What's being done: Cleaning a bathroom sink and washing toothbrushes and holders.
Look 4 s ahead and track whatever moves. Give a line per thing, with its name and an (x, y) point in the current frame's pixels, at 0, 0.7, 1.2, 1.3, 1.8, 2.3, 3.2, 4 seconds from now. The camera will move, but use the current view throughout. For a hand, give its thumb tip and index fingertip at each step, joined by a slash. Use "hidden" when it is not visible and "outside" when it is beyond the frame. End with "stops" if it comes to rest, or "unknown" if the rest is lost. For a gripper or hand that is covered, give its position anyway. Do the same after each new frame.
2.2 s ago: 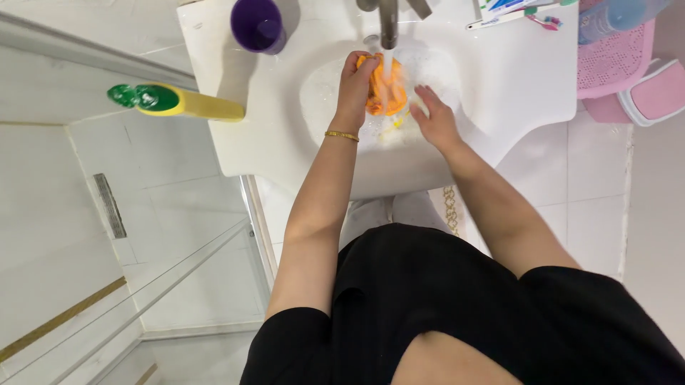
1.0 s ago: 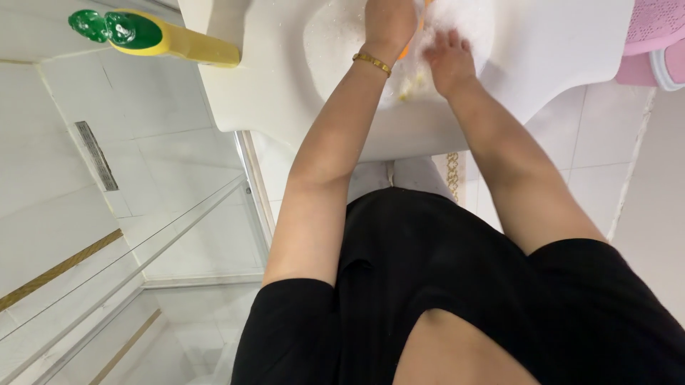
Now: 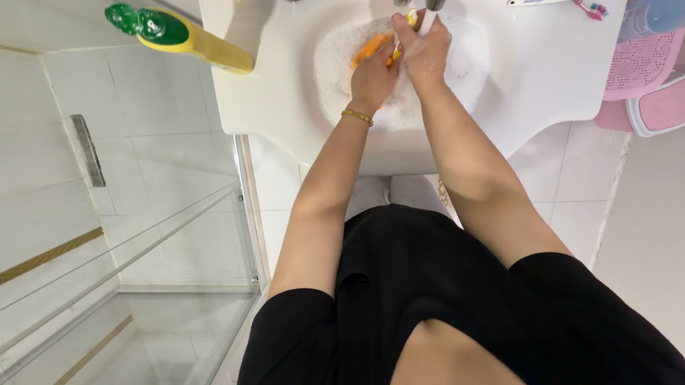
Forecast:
orange cloth: (371, 49) (376, 85) (403, 59) (404, 65) (410, 50) (411, 60) (406, 79) (411, 72)
yellow toothbrush: (402, 41) (395, 61) (462, 46) (497, 48) (576, 36) (575, 23) stops
metal faucet spout: (435, 4) (435, 4) (435, 4) (435, 4) (435, 4) (435, 4) outside outside
left hand: (404, 60)/(401, 46) (398, 69)/(394, 78) (390, 57)/(391, 58) (399, 50)/(395, 56) (418, 36)/(409, 19) (426, 10)/(407, 40) (427, 35)/(422, 33) (428, 19)/(429, 5)
right hand: (397, 18)/(406, 28) (394, 32)/(388, 40) (450, 31)/(445, 32) (495, 29)/(489, 30) (591, 28)/(586, 33) (451, 60)/(455, 35) (446, 9)/outside outside

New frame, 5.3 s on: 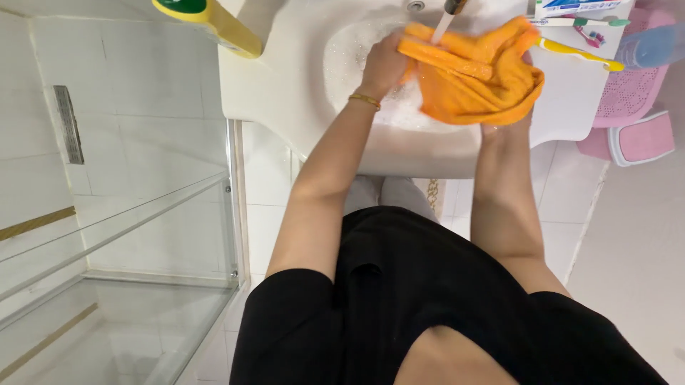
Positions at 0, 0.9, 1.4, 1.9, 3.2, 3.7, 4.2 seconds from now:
orange cloth: (476, 75) (398, 83) (412, 92) hidden (381, 91) (405, 79) (418, 118)
left hand: (411, 56)/(410, 36) (384, 62)/(378, 63) (417, 60)/(421, 52) (406, 141)/(401, 129) (358, 51)/(371, 80) (373, 79)/(375, 64) (414, 80)/(405, 86)
right hand: (523, 51)/(498, 36) (428, 42)/(416, 46) (419, 10)/(425, 17) (381, 92)/(376, 102) unknown

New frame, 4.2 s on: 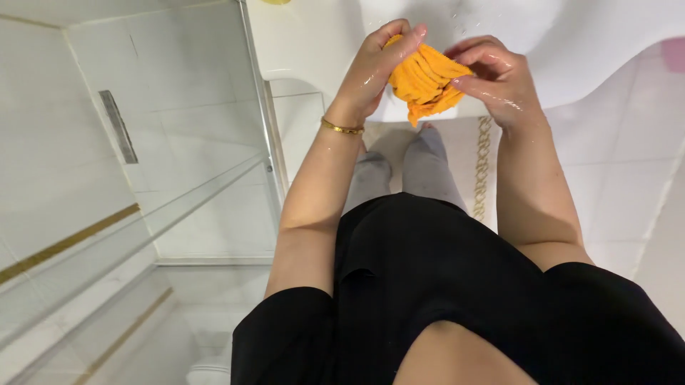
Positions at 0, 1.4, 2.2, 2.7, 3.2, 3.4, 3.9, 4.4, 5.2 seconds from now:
orange cloth: (426, 79) (440, 100) (393, 91) (501, 76) (593, 55) (570, 101) (369, 128) (380, 138) (211, 25)
yellow cleaner bottle with green cap: (276, 2) (276, 2) (276, 2) (276, 2) (276, 2) (276, 2) (276, 2) (276, 2) outside
left hand: (414, 35)/(406, 43) (419, 149)/(408, 141) (361, 82)/(356, 65) (315, 34)/(306, 11) (327, 43)/(313, 12) (327, 43)/(315, 10) (328, 41)/(321, 11) (305, 41)/(291, 18) outside
right hand: (457, 83)/(459, 66) (453, 90)/(454, 67) (358, 84)/(374, 56) (517, 61)/(526, 41) outside outside/(518, 5) (397, 109)/(399, 114) (361, 121)/(364, 103) (173, 46)/(151, 10)

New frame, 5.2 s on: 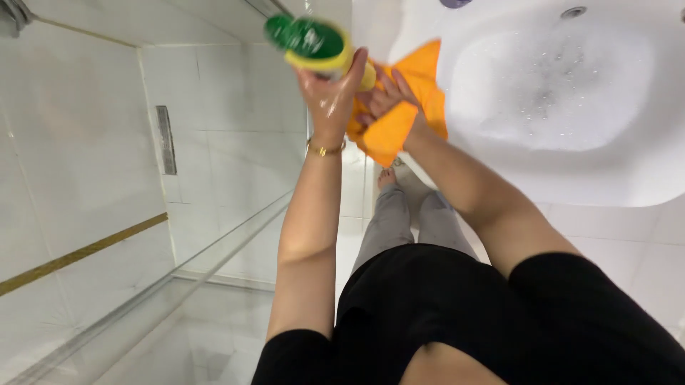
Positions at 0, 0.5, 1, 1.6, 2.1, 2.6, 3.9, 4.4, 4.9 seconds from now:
orange cloth: (405, 105) (428, 119) (453, 134) (490, 145) outside outside (658, 180) (633, 171) (670, 176)
yellow cleaner bottle with green cap: (332, 59) (282, 69) outside outside stops
purple cup: (456, 3) (456, 3) (456, 3) (456, 3) outside (473, 23) outside outside outside
left hand: (364, 54)/(330, 42) (325, 78)/(297, 60) outside (502, 2)/(473, 9) outside (459, 27)/(467, 20) outside outside (455, 125)/(446, 100)

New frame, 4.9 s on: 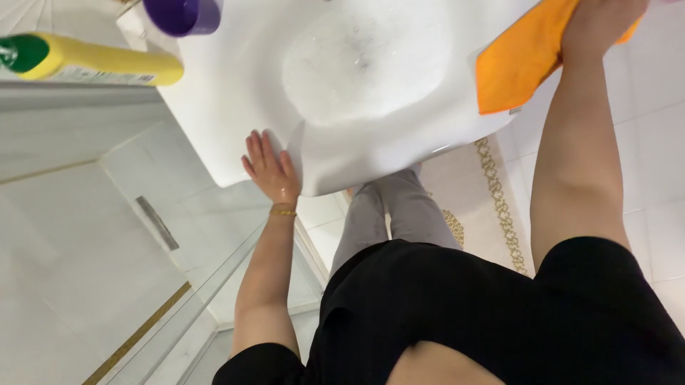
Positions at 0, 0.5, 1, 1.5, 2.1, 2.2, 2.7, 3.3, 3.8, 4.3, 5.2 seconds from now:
orange cloth: (478, 122) (499, 121) (322, 221) (505, 156) (381, 166) (425, 160) (539, 22) (386, 164) (355, 158) (339, 72) (356, 140)
left hand: (282, 151)/(263, 134) (298, 155)/(292, 138) (298, 165)/(295, 150) (310, 165)/(306, 151) (319, 157)/(314, 142) (321, 158)/(318, 144) (323, 167)/(324, 154) (325, 174)/(306, 153) (312, 176)/(291, 154) (310, 172)/(286, 149) (310, 165)/(292, 144)

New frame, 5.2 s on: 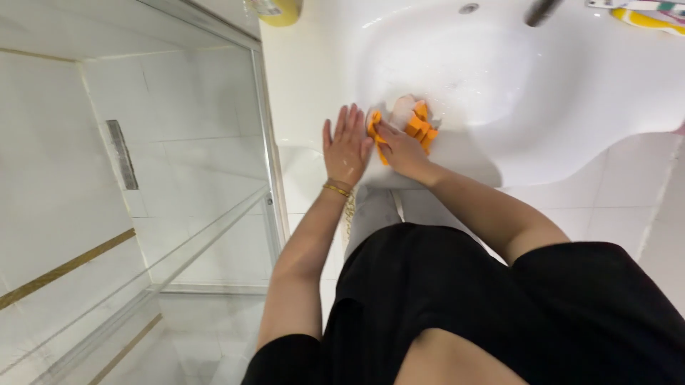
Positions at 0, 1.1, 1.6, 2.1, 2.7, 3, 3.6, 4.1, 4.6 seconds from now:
orange cloth: (407, 128) (496, 75) (476, 83) (450, 85) (505, 79) (515, 81) (450, 110) (436, 114) (424, 119)
metal faucet spout: (542, 12) (542, 12) (542, 12) (542, 12) (542, 12) (542, 12) (542, 12) (542, 12) (498, 25)
left hand: (369, 136)/(357, 110) (484, 73)/(483, 45) (479, 51)/(471, 65) (421, 70)/(416, 74) (493, 91)/(488, 80) (479, 63)/(477, 51) (444, 74)/(447, 73) (452, 84)/(446, 82) (457, 100)/(445, 90)

